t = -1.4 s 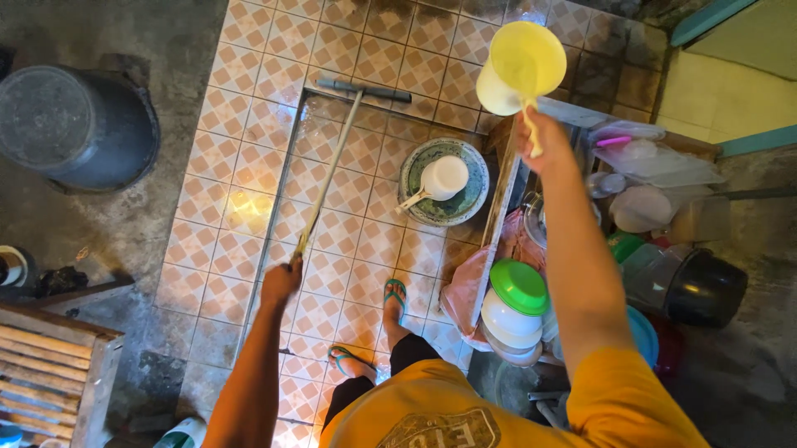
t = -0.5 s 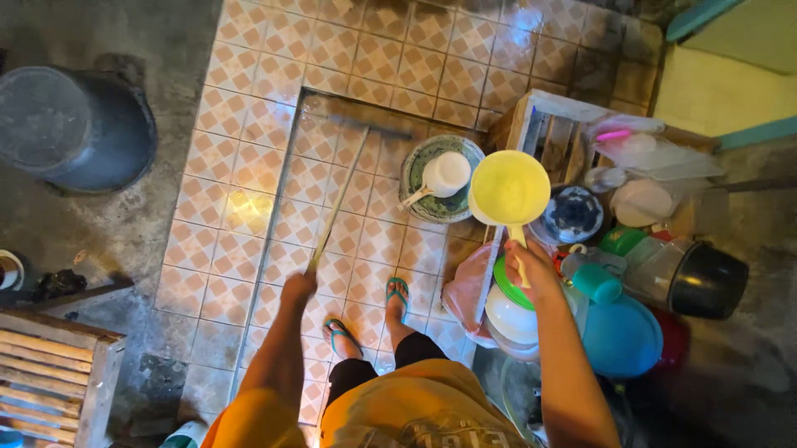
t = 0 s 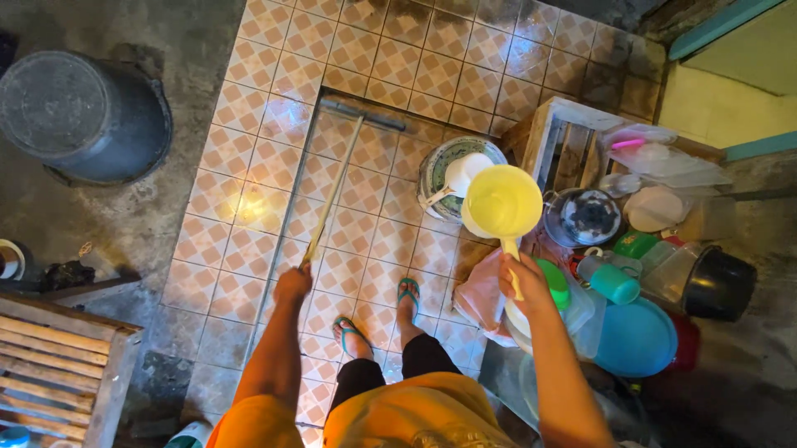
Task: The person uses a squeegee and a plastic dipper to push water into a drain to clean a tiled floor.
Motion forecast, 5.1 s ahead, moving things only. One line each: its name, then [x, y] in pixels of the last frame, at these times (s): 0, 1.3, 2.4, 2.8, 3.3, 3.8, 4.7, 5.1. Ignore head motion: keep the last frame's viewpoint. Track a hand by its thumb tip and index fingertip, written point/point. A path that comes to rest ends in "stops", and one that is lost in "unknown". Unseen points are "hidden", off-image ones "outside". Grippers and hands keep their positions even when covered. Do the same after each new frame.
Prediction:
long-handled floor squeegee: [336, 184] [289, 322] [371, 234] [343, 347] [339, 305] [322, 269] outside [254, 339]
yellow plastic dipper: [503, 207] [436, 262] [523, 279] [507, 268] [467, 285] [446, 319] [371, 352] [370, 325]
left hand: [309, 263]/[299, 275] [251, 421]/[247, 433] [352, 312]/[344, 323] outside [315, 398]/[308, 411] [312, 338]/[306, 352] outside [245, 445]/outside
right hand: [509, 254]/[504, 260] [445, 315]/[440, 319] [533, 326]/[529, 329] [521, 312]/[519, 316] [484, 330]/[482, 334] [466, 368]/[465, 372] [402, 393]/[403, 398] [402, 359]/[403, 364]

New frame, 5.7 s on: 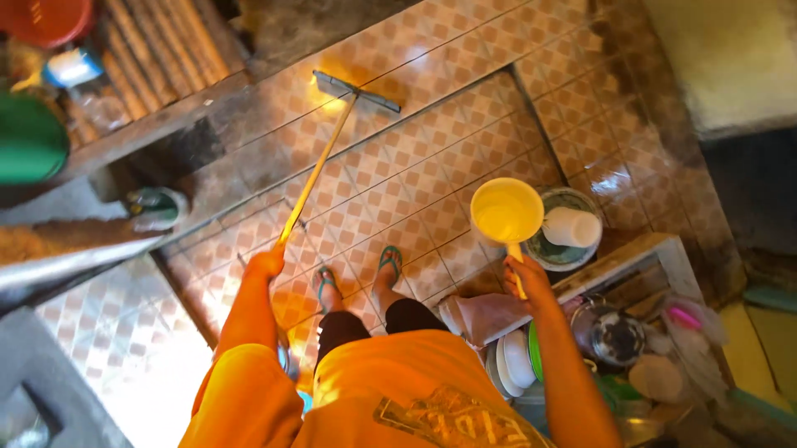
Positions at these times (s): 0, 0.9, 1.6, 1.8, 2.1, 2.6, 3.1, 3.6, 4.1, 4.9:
long-handled floor squeegee: [321, 163] [248, 355] [151, 443] outside outside outside outside outside [193, 447] outside
yellow plastic dipper: [507, 215] [326, 204] [150, 349] [103, 360] [44, 364] outside outside outside outside [0, 421]
left hand: [279, 288]/[272, 287] outside/[254, 443] outside outside outside outside outside outside/[191, 441] outside/[296, 442] outside
right hand: [510, 258]/[508, 265] [363, 237]/[366, 242] [193, 344]/[204, 343] [145, 348]/[152, 345] [88, 346]/[93, 343] outside outside outside [3, 353]/[19, 348] [43, 398]/[59, 391]

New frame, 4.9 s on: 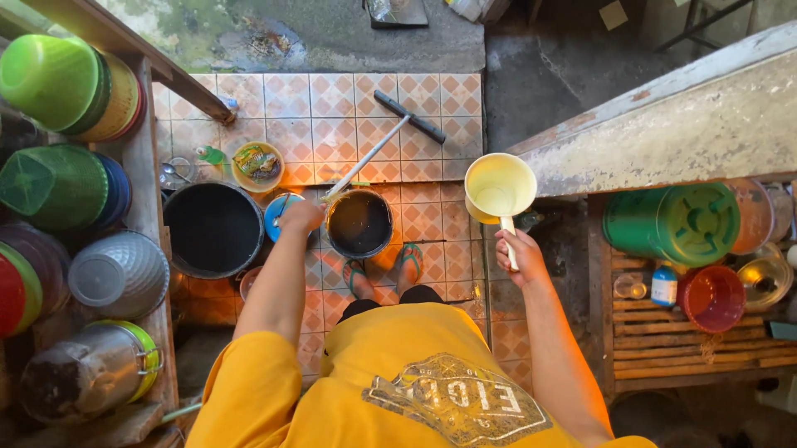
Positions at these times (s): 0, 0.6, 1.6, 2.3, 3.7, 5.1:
long-handled floor squeegee: [367, 158] [275, 219] [370, 159] [404, 124] [385, 242] [424, 241]
yellow plastic dipper: [501, 189] [486, 200] [519, 159] [553, 134] [540, 258] [559, 207]
left hand: [323, 204]/[308, 212] [221, 289]/[209, 295] [346, 220]/[340, 243] [390, 187]/[390, 212] [358, 319]/[348, 331] [410, 328]/[401, 340]
right hand: [504, 230]/[499, 235] [487, 235]/[482, 240] [519, 193]/[519, 197] [562, 179]/[555, 177] [543, 311]/[533, 305] [588, 253]/[576, 251]

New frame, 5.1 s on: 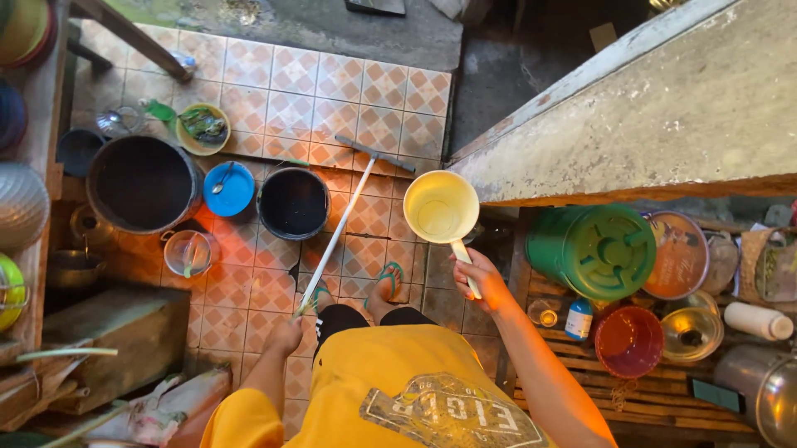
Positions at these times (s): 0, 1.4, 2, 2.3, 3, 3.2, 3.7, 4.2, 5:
long-handled floor squeegee: [339, 230] [272, 179] [244, 171] [237, 105] [228, 213] [226, 209] [306, 98] [315, 165] [339, 226]
yellow plastic dipper: [441, 209] [367, 190] [329, 181] [352, 191] [335, 179] [336, 178] [387, 215] [408, 246] [450, 266]
left hand: [300, 316]/[292, 328] [242, 257]/[238, 271] [210, 249]/[210, 266] [220, 174]/[219, 189] [198, 297]/[200, 298] [188, 288]/[189, 306] [275, 159]/[271, 171] [290, 234]/[289, 238] [299, 299]/[291, 312]
right hand: [460, 262]/[453, 259] [377, 245]/[374, 242] [345, 234]/[343, 230] [359, 244]/[357, 242] [347, 232]/[345, 229] [347, 236]/[344, 233] [380, 271]/[376, 266] [405, 295]/[401, 290] [458, 321]/[452, 315]

